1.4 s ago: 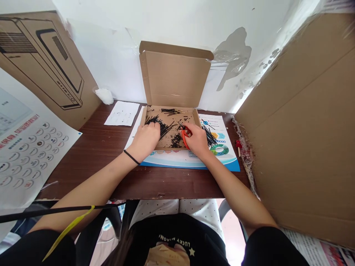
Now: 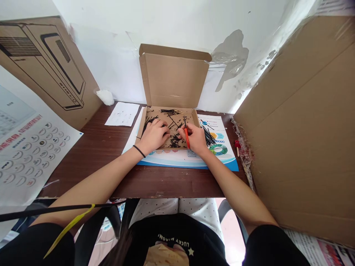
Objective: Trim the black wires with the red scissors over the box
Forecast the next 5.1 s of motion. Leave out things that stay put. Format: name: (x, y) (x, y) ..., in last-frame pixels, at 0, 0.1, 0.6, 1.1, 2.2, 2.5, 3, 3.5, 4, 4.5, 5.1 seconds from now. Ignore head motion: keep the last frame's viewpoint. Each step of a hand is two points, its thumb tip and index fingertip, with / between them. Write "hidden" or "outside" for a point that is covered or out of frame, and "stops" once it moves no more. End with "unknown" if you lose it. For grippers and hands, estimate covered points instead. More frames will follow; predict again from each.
red scissors: (186, 134) (187, 133) (185, 134) (180, 141) (185, 137) (182, 137) (182, 137) (182, 137) (183, 136) (184, 135) (182, 138)
short black wire: (174, 123) (175, 122) (172, 123) (169, 128) (167, 125) (170, 126) (171, 127) (171, 127) (170, 127) (172, 127) (172, 129)
left hand: (170, 134)/(169, 135) (169, 133)/(168, 135) (169, 119)/(172, 118) (170, 120)/(170, 121) (170, 120)/(170, 123) (173, 123)/(174, 128) (174, 125)/(175, 128) (174, 125)/(175, 129) (172, 121)/(172, 123) (175, 124)/(174, 128) (175, 126)/(174, 129)
right hand: (178, 129)/(180, 133) (179, 128)/(182, 131) (176, 132)/(178, 134) (169, 142)/(175, 143) (176, 132)/(179, 131) (175, 135)/(177, 133) (174, 135)/(178, 133) (175, 135)/(179, 136) (168, 135)/(173, 133) (171, 133)/(174, 136) (171, 131)/(171, 137)

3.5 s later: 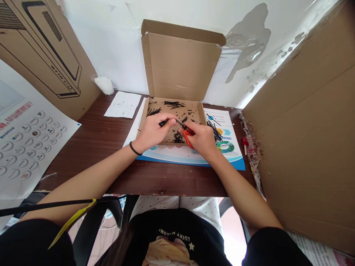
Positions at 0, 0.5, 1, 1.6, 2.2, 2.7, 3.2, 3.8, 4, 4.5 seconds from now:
right hand: (179, 129)/(183, 130) (172, 129)/(177, 127) (175, 127)/(178, 130) (176, 125)/(175, 131) (170, 130)/(178, 134) stops

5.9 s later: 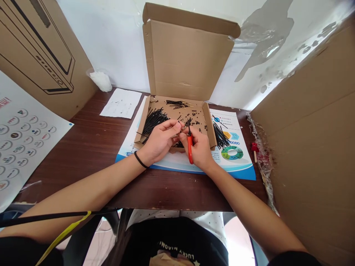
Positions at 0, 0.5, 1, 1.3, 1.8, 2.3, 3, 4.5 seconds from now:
short black wire: (182, 129) (181, 129) (179, 130) (177, 130) (181, 127) (179, 129) (177, 127) (175, 131)
left hand: (185, 125)/(183, 127) (184, 125)/(181, 128) (182, 124)/(178, 127) (180, 124)/(177, 126) (161, 100)/(164, 106) (182, 124)/(181, 127) (181, 124)/(180, 128) (177, 121)/(178, 125)
right hand: (176, 136)/(184, 141) (177, 137)/(182, 141) (174, 138)/(184, 143) (174, 136)/(182, 141) (176, 136)/(184, 142) (177, 138)/(183, 142) (176, 138)/(182, 142) (172, 138)/(175, 140)

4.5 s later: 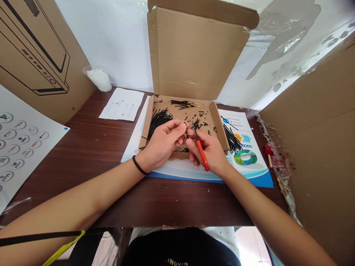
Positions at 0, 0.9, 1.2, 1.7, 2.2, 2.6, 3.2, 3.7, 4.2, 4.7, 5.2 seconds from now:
red scissors: (200, 148) (204, 135) (209, 132) (206, 145) (201, 147) (199, 145) (202, 141) (199, 144) (202, 141) (206, 140) (207, 139)
short black wire: (186, 134) (182, 136) (182, 135) (189, 131) (191, 131) (191, 131) (189, 130) (189, 132) (185, 139) (189, 132) (194, 134)
left hand: (190, 123)/(189, 127) (189, 120)/(187, 124) (191, 122)/(188, 126) (192, 125)/(190, 130) (195, 126)/(190, 129) (197, 126)/(190, 129) (192, 125)/(189, 130) (193, 128)/(190, 129) (189, 119)/(184, 123) (192, 124)/(189, 123) (198, 134)/(196, 128)
right hand: (184, 143)/(186, 144) (197, 137)/(197, 124) (200, 135)/(203, 118) (195, 139)/(197, 117) (188, 144)/(192, 123) (188, 144)/(191, 124) (192, 138)/(197, 126) (189, 141)/(193, 130) (186, 140)/(186, 131) (187, 143)/(190, 133) (189, 141)/(192, 130)

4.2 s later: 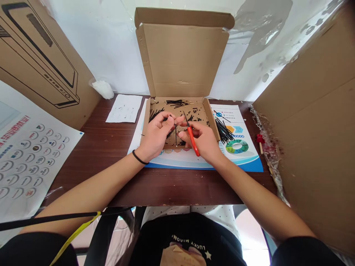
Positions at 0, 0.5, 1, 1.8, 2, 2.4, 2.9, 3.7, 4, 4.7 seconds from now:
red scissors: (191, 134) (193, 133) (194, 133) (197, 131) (197, 131) (197, 130) (197, 130) (203, 128) (202, 127) (195, 134)
short black wire: (176, 134) (178, 127) (183, 129) (184, 129) (184, 128) (184, 128) (184, 129) (188, 118) (188, 117) (187, 131)
left hand: (176, 116)/(175, 120) (179, 121)/(178, 120) (184, 129)/(184, 123) (183, 128)/(183, 127) (184, 128)/(183, 129) (185, 130)/(183, 131) (184, 129)/(185, 130) (154, 126)/(151, 129) (157, 119)/(159, 121) (185, 134)/(185, 126)
right hand: (176, 134)/(178, 127) (176, 137)/(181, 129) (178, 135)/(183, 126) (180, 134)/(184, 123) (180, 134)/(184, 123) (180, 134)/(184, 122) (179, 134)/(185, 122) (188, 126)/(191, 121) (187, 126)/(192, 119) (179, 136)/(182, 130)

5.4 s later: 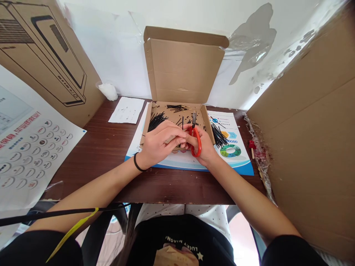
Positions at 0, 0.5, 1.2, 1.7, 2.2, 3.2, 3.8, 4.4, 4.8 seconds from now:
short black wire: (183, 125) (183, 127) (182, 131) (184, 133) (184, 133) (183, 131) (181, 132) (180, 128) (182, 129)
left hand: (186, 139)/(186, 139) (187, 139)/(182, 140) (178, 129)/(181, 126) (183, 134)/(181, 134) (183, 135)/(181, 134) (183, 137)/(182, 134) (180, 133)/(180, 133) (182, 130)/(179, 128) (182, 131)/(181, 128)
right hand: (180, 133)/(182, 129) (179, 137)/(181, 129) stops

